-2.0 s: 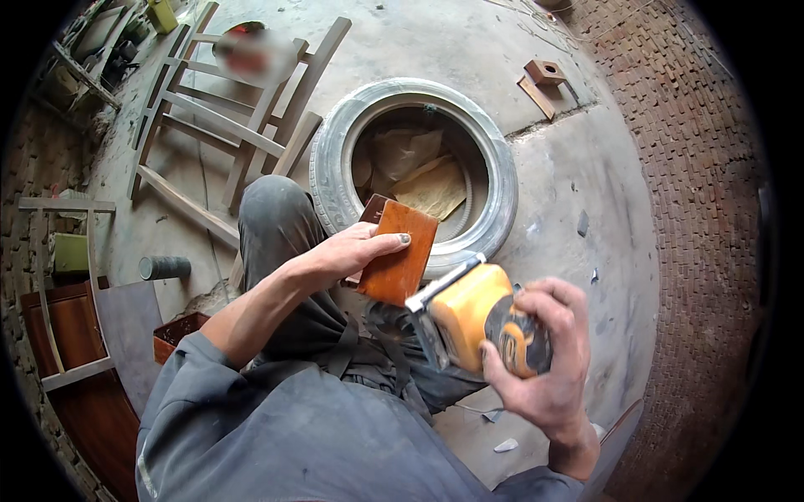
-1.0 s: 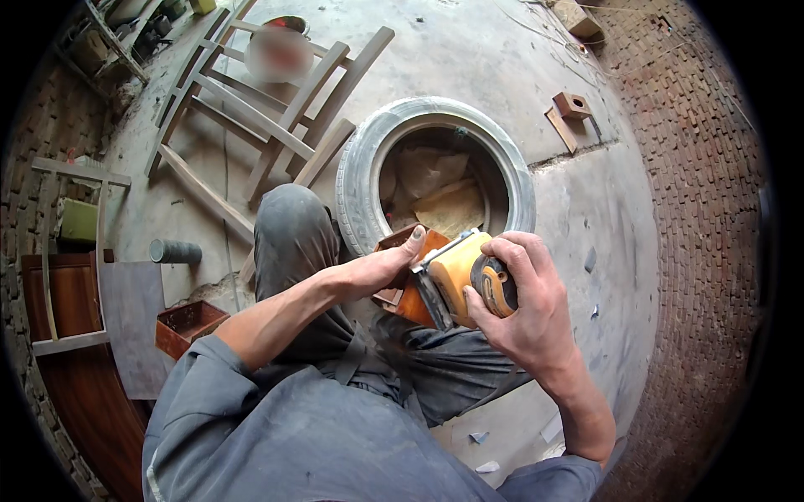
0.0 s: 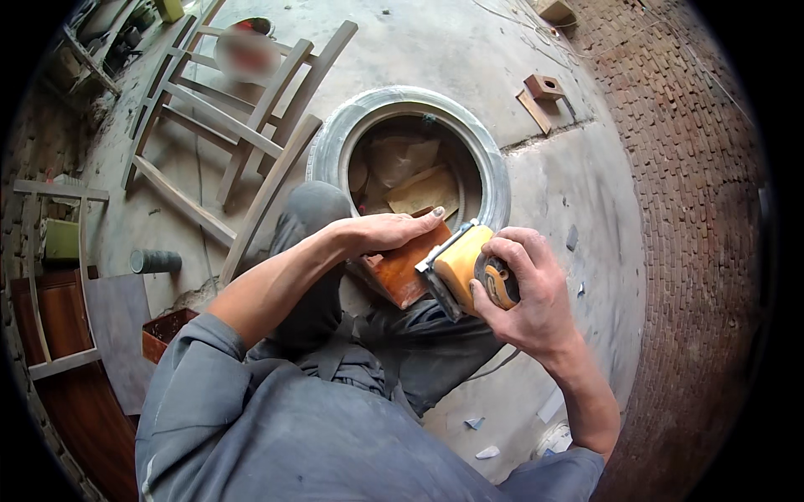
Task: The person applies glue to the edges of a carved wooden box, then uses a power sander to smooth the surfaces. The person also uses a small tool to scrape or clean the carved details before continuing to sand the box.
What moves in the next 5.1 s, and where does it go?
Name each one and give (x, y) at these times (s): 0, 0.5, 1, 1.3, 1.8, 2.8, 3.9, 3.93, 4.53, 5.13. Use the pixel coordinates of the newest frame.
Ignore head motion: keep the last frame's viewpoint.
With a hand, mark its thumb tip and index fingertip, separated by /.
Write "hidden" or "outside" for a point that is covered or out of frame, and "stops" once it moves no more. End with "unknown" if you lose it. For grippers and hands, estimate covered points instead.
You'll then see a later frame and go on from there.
carved wooden box: (406, 261) (415, 243) (406, 248) (413, 264) (411, 265) (418, 243) (423, 249) (423, 248) (422, 244) (416, 249)
yellow power sander: (467, 271) (460, 273) (442, 243) (442, 220) (438, 225) (435, 293) (455, 316) (448, 313) (426, 301) (466, 334)
left hand: (445, 218)/(434, 252) (387, 280)/(406, 260) (404, 303)/(415, 291) (402, 307)/(414, 294) (401, 307)/(410, 296) (407, 299)/(414, 288) stops
right hand: (484, 284)/(493, 250) (472, 286)/(483, 253) (458, 247)/(465, 218) (454, 221)/(460, 195) (451, 227)/(454, 199) (446, 323)/(439, 308) (462, 355)/(449, 347) (457, 351)/(444, 343) (434, 341)/(420, 332) (470, 361)/(479, 348)

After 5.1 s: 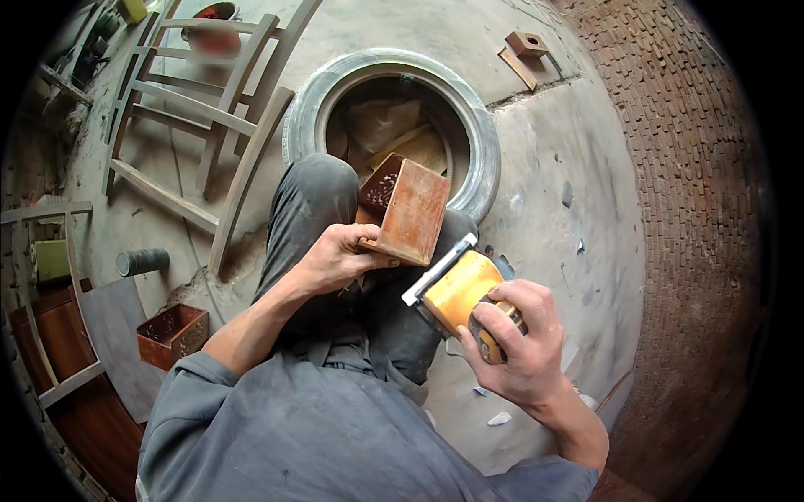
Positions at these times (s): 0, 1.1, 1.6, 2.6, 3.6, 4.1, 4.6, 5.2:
carved wooden box: (402, 210) (394, 221) (389, 237) (390, 245) (390, 239) (378, 227) (391, 236) (390, 235)
yellow power sander: (465, 297) (452, 247) (470, 217) (418, 181) (409, 204) (398, 238) (421, 191) (418, 194)
left hand: (391, 264)/(401, 250) (383, 279)/(392, 266) (383, 300)/(385, 281) (383, 301)/(389, 277) (389, 293)/(394, 274) stops
right hand: (472, 328)/(480, 313) (468, 254)/(484, 227) (488, 217)/(497, 186) (433, 186)/(436, 155) (433, 212)/(433, 185) (419, 256)/(412, 228) (438, 190)/(437, 162) (434, 199)/(435, 171)

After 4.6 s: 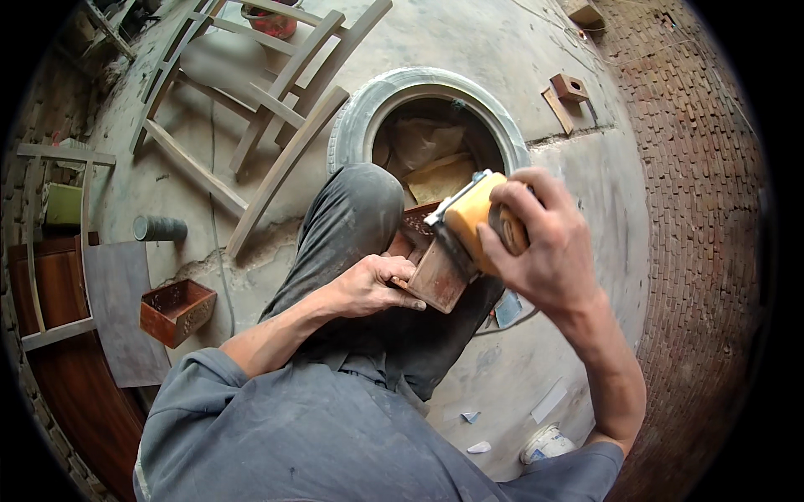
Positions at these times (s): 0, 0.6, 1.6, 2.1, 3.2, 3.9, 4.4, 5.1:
yellow power sander: (479, 223) (477, 226) (488, 240) (484, 252) (496, 267) (504, 272) (489, 304) (483, 309)
right hand: (493, 225)/(500, 201) (489, 233)/(497, 208) (501, 251)/(511, 227) (495, 270)/(504, 249) (506, 288)/(515, 272) (515, 288)/(524, 268) (497, 329)/(503, 313) (493, 339)/(498, 326)

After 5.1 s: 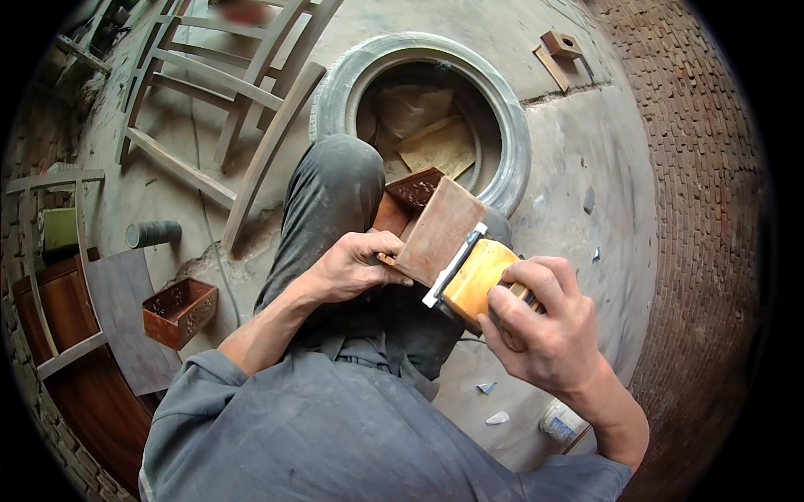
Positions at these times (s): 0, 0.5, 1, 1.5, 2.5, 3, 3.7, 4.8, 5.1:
carved wooden box: (428, 226) (429, 226) (430, 224) (428, 239) (416, 249) (416, 250) (421, 249) (424, 243) (422, 242)
yellow power sander: (482, 282) (467, 286) (484, 289) (488, 315) (483, 241) (482, 242) (490, 261) (474, 276) (469, 268)
left hand: (405, 286)/(415, 265) (406, 283)/(418, 262) (409, 284)/(421, 260) (419, 300)/(432, 281) (420, 307)/(430, 301) (420, 308)/(430, 299) (421, 305)/(431, 294) (413, 301)/(421, 290) (411, 302)/(422, 288)
right hand: (497, 315)/(499, 302) (482, 321)/(481, 311) (497, 317)/(500, 302) (494, 344)/(516, 321) (495, 257)/(513, 233) (497, 263)/(510, 240) (498, 291)/(508, 267) (490, 304)/(492, 291) (482, 305)/(485, 293)

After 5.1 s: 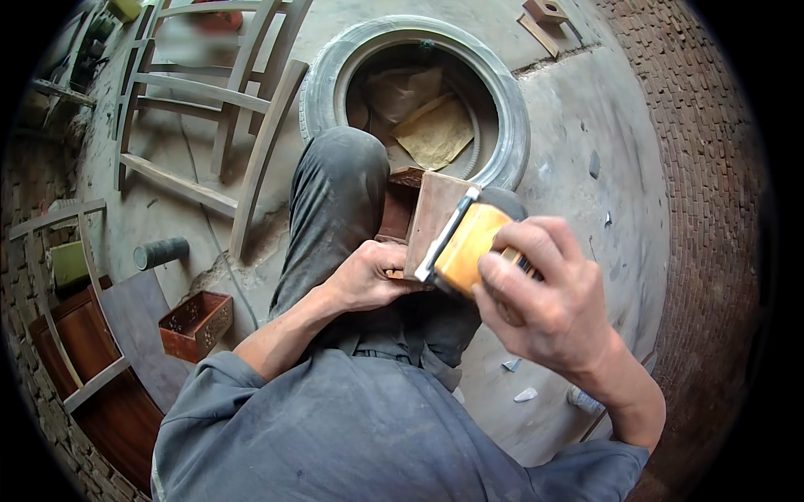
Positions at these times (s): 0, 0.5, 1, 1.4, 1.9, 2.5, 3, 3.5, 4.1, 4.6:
carved wooden box: (426, 226) (428, 224) (423, 220) (424, 220) (424, 219) (430, 208) (437, 201) (434, 201) (433, 199) (437, 193)
yellow power sander: (475, 248) (485, 245) (494, 219) (500, 219) (500, 236) (504, 246) (506, 271) (485, 274) (488, 286) (479, 289)
left hand: (422, 289)/(431, 273) (420, 288)/(428, 273) (423, 286)/(429, 272) (419, 284)/(428, 270) (418, 285)/(427, 270) (423, 274)/(433, 259) (432, 265)/(442, 248) (430, 266)/(441, 250) (430, 266)/(438, 248) (433, 257)/(442, 241)
right hand: (493, 285)/(494, 273) (502, 282)/(506, 269) (513, 243)/(517, 224) (515, 242)/(521, 227) (518, 266)/(527, 247) (517, 279)/(521, 271) (522, 306)/(523, 301) (505, 309)/(505, 303) (497, 322)/(505, 317) (477, 326)/(489, 326)

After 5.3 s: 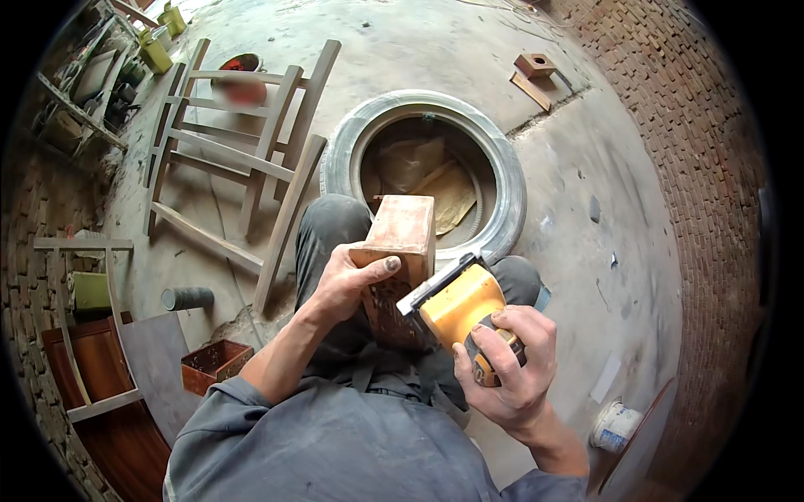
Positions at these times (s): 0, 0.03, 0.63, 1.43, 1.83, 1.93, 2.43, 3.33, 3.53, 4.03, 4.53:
carved wooden box: (400, 267) (400, 269) (396, 280) (420, 262) (417, 287) (418, 295) (415, 298) (413, 306) (410, 312) (413, 300) (416, 300)
yellow power sander: (460, 311) (458, 309) (456, 320) (519, 281) (454, 323) (453, 304) (450, 332) (467, 269) (427, 252) (444, 240) (433, 228)
left hand: (395, 263)/(406, 254) (395, 265)/(406, 257) (389, 253)/(406, 249) (413, 323)/(420, 311) (415, 345)/(415, 332) (414, 354)/(416, 338) (409, 357)/(413, 340) (413, 363)/(411, 349) (413, 363)/(411, 349) (412, 356)/(410, 342) (413, 355)/(410, 341)
right hand: (468, 348)/(478, 335) (466, 346)/(475, 333) (465, 344)/(469, 331) (538, 296)/(553, 255) (469, 347)/(468, 324) (469, 328)/(470, 303) (461, 360)/(460, 343) (487, 272)/(480, 244) (444, 247)/(432, 220) (466, 254)/(454, 232) (451, 237)/(442, 215)

